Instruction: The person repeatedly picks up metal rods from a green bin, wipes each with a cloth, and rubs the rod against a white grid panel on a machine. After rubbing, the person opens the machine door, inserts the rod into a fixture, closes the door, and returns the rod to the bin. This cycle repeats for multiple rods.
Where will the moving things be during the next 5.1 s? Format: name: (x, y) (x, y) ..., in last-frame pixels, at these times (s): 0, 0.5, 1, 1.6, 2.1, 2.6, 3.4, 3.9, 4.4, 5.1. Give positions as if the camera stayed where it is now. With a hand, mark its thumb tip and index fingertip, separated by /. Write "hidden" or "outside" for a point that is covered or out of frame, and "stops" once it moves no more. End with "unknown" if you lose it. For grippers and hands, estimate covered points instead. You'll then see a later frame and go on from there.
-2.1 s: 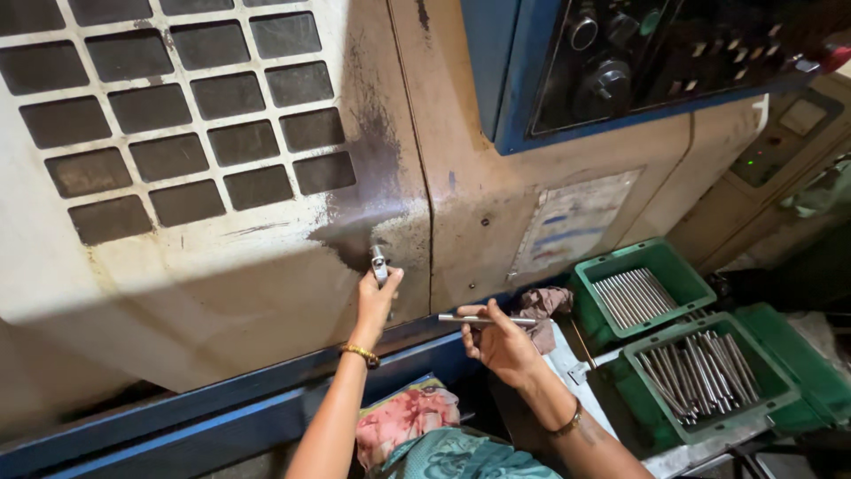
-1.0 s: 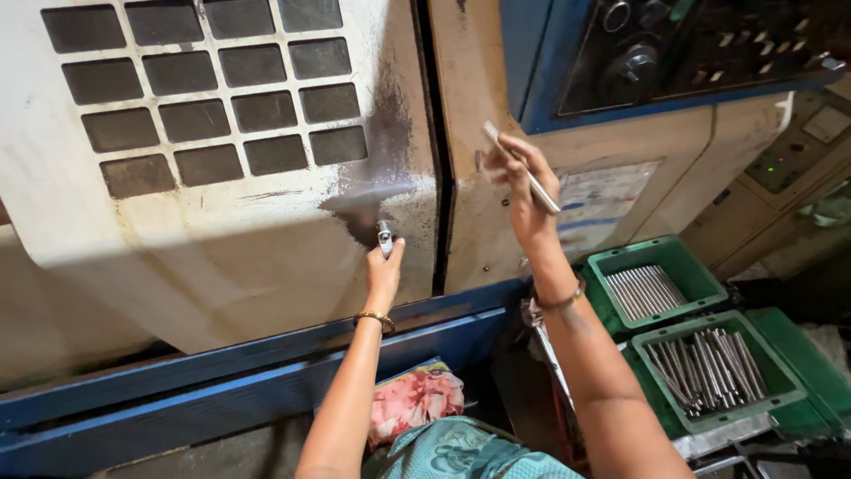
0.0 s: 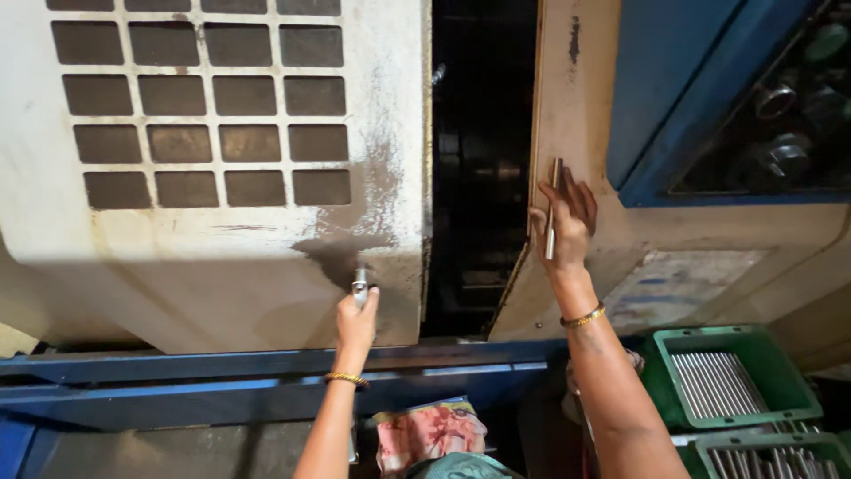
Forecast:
white sliding machine door with grid window: (218, 165) (184, 163) (348, 163) (402, 164) stops
steel rod: (553, 209) (617, 206) (703, 220) (710, 215) (658, 138) (615, 134) (584, 127) (588, 127) (606, 120) (617, 163)
left hand: (374, 289)/(369, 311) (361, 286)/(363, 296) (530, 293)/(522, 304) (597, 272)/(565, 281) (618, 156)/(611, 132) (574, 142)/(568, 128) (551, 130)/(536, 124) (549, 133)/(535, 131) (563, 133)/(555, 124) (562, 150)/(566, 139)
right hand: (527, 205)/(544, 183) (592, 200)/(609, 180) (676, 218)/(687, 190) (698, 209)/(700, 196) (670, 137)/(637, 136) (632, 144)/(626, 121) (604, 134)/(617, 113) (618, 121)/(625, 123) (639, 113)/(641, 110) (596, 164)/(589, 145)

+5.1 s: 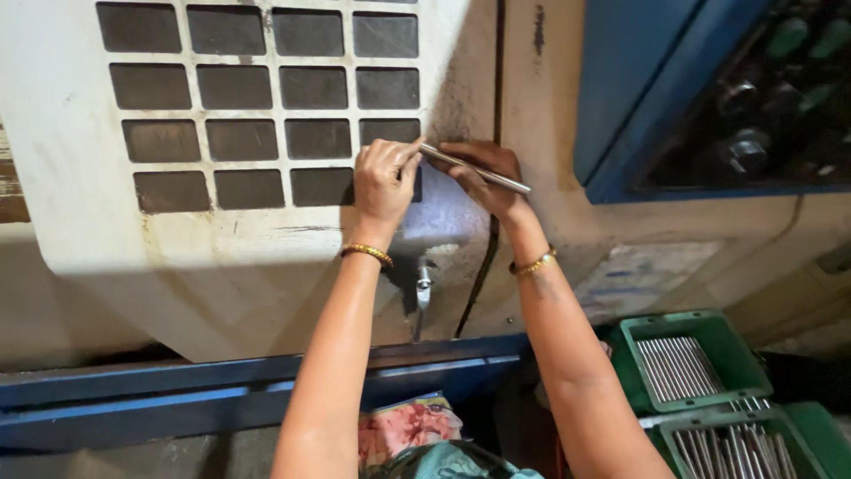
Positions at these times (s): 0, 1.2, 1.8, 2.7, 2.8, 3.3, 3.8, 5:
white sliding machine door with grid window: (285, 164) (268, 167) (95, 168) outside outside outside stops
steel rod: (475, 169) (551, 210) (542, 211) (369, 195) (349, 195) (282, 195) (305, 175) (301, 179)
machined steel rod: hidden hidden hidden (256, 160) (256, 160) (268, 151) (288, 148) (278, 157)
left hand: (420, 155)/(422, 143) (419, 306)/(448, 270) (277, 310)/(299, 268) (219, 170)/(176, 115) (217, 164)/(174, 108) (209, 153)/(171, 99) (204, 150)/(166, 98) (213, 159)/(179, 112)
right hand: (450, 171)/(447, 149) (540, 206)/(542, 191) (527, 199)/(519, 189) (329, 165)/(319, 162) (315, 154)/(302, 154) (276, 140)/(266, 134) (322, 129)/(301, 143) (267, 167)/(302, 150)

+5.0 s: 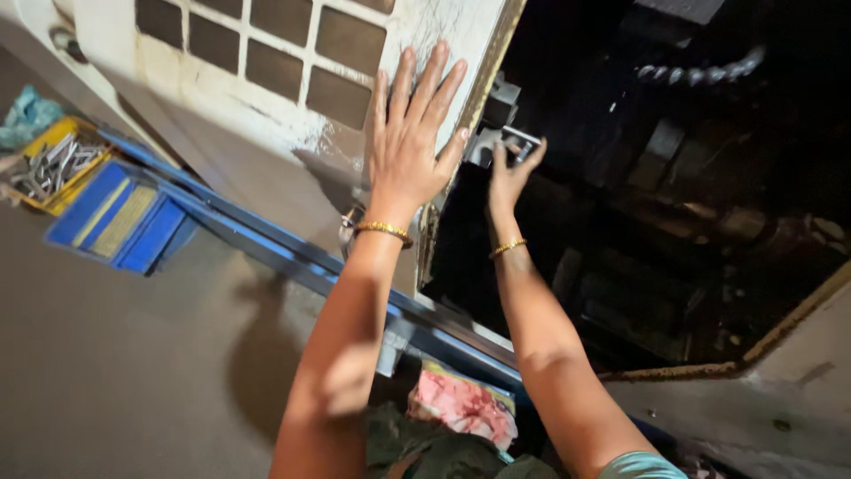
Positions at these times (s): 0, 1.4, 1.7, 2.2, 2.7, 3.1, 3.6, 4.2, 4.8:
white sliding machine door with grid window: (243, 29) (243, 29) (243, 29) outside (357, 47) (385, 30) (387, 101) (522, 165) (575, 198)
steel rod: (519, 153) (525, 137) (523, 146) (523, 146) (523, 146) hidden hidden hidden hidden
machined steel rod: (523, 136) (520, 166) (504, 221) outside hidden hidden outside outside outside
left hand: (463, 133)/(460, 61) (477, 144)/(477, 69) (448, 150)/(443, 88) (350, 303)/(324, 267) (365, 305)/(352, 287) (429, 340)/(407, 306) (513, 385)/(487, 348) (615, 450)/(595, 422) outside/(619, 437)
right hand: (498, 136)/(546, 129) (495, 155)/(562, 135) (489, 202)/(515, 188) (802, 471)/(833, 439) unknown

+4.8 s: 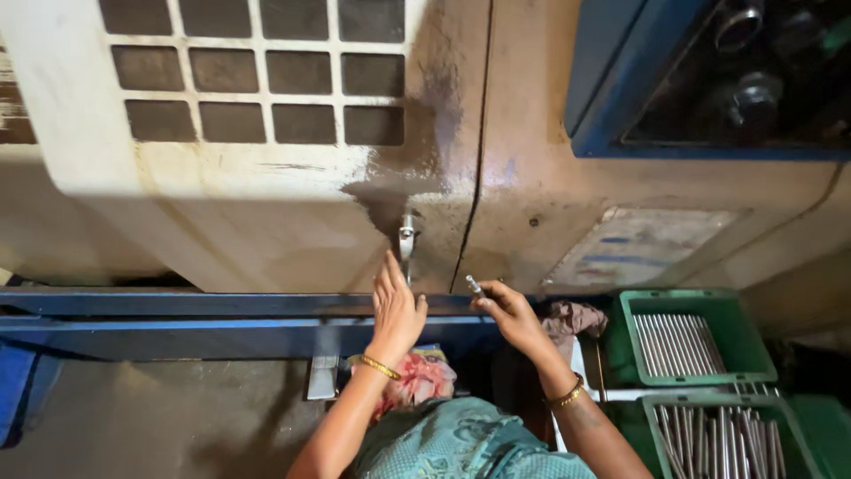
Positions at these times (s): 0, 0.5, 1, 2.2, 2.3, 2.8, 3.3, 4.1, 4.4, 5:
white sliding machine door with grid window: (263, 97) (413, 189) stops
machined steel rod: (476, 287) (509, 330) (524, 337) (670, 337) (687, 331) (749, 327) (736, 333) hidden hidden hidden
dusty pink wiping cloth: (573, 323) (573, 323) (573, 323) (573, 323) (573, 323) (573, 323) (573, 323) (560, 330) (566, 349) (565, 394)
left hand: (425, 293)/(395, 257) (518, 342)/(505, 323) (529, 337)/(517, 334) (647, 373)/(671, 343) (669, 377)/(688, 343) (698, 373)/(713, 345) (688, 375)/(703, 350) (628, 339)/(643, 313) (594, 327)/(605, 309) (545, 386)/(564, 364)
right hand: (481, 301)/(475, 292) (504, 339)/(493, 320) (513, 341)/(506, 327) (662, 337)/(666, 322) (680, 332)/(684, 319) (741, 329)/(743, 318) (734, 339)/(729, 331) (673, 364)/(688, 343) (674, 358)/(692, 335) (571, 369)/(581, 354)

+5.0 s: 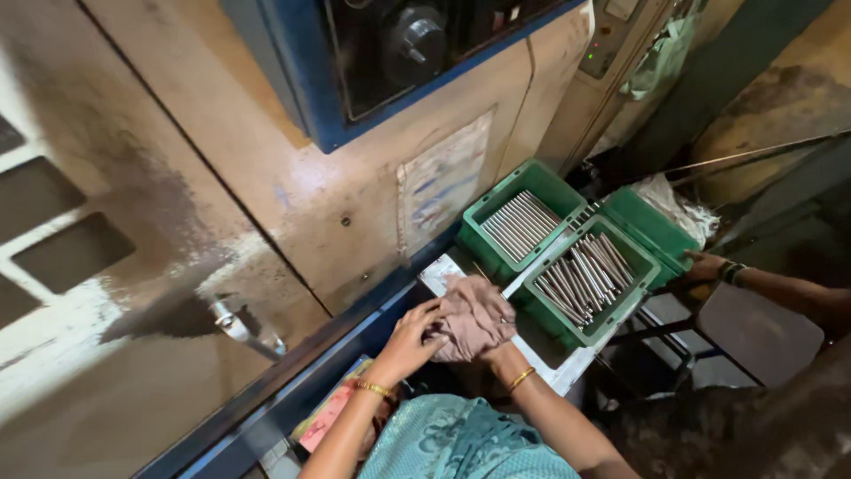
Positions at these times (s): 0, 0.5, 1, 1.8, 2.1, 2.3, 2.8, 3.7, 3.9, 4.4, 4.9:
steel rod: hidden hidden hidden hidden hidden hidden (621, 275) (404, 272) (219, 372) outside outside
dusty pink wiping cloth: (471, 318) (423, 327) (412, 330) (478, 275) (487, 289) (487, 287) (459, 290) (362, 316) (305, 328) (119, 429) (256, 395)
left hand: (445, 340)/(448, 311) (367, 353)/(364, 329) (407, 318)/(416, 313) (483, 276)/(488, 274) (495, 279)/(498, 283) (493, 279)/(497, 276) (446, 280)/(461, 291) (287, 355)/(317, 348) (253, 384)/(257, 369) outside outside
right hand: (459, 304)/(458, 286) (411, 303)/(410, 286) (410, 336)/(392, 311) (481, 309)/(479, 297) (532, 310)/(524, 296) (606, 270)/(607, 261) (619, 284)/(623, 277) (444, 312)/(433, 308) (292, 398)/(279, 372) outside outside

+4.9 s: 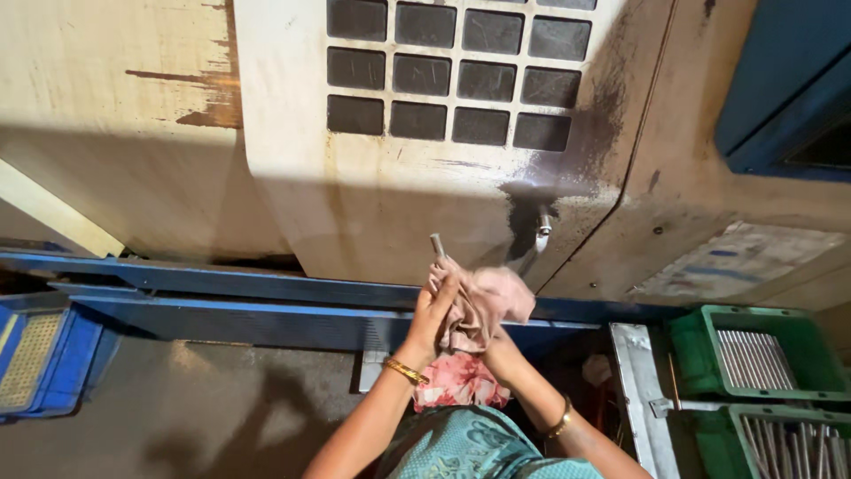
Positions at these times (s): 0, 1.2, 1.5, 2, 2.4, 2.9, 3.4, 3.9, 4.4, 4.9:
steel rod: (449, 277) (530, 302) (486, 295) (485, 310) (555, 346) (792, 365) (670, 369) (671, 348) (663, 315) (612, 295)
dusty pink wiping cloth: (479, 303) (465, 344) (495, 305) (502, 323) (545, 354) (628, 330) (691, 375) (688, 324) (700, 320) (716, 315)
left hand: (448, 279)/(453, 285) (474, 329)/(460, 308) (471, 304)/(472, 297) (500, 318)/(484, 308) (552, 351)/(553, 334) (595, 310)/(596, 321) (656, 341)/(651, 351) (628, 346)/(631, 349) (651, 335)/(644, 305) (620, 322)/(615, 300)
right hand: (474, 320)/(463, 311) (593, 285)/(584, 287) (540, 305)/(535, 306) (541, 314)/(543, 291) (537, 331)/(520, 300) outside/(838, 324) (667, 365)/(661, 350) (696, 324)/(694, 323) (685, 304)/(674, 290) (615, 286)/(596, 279)

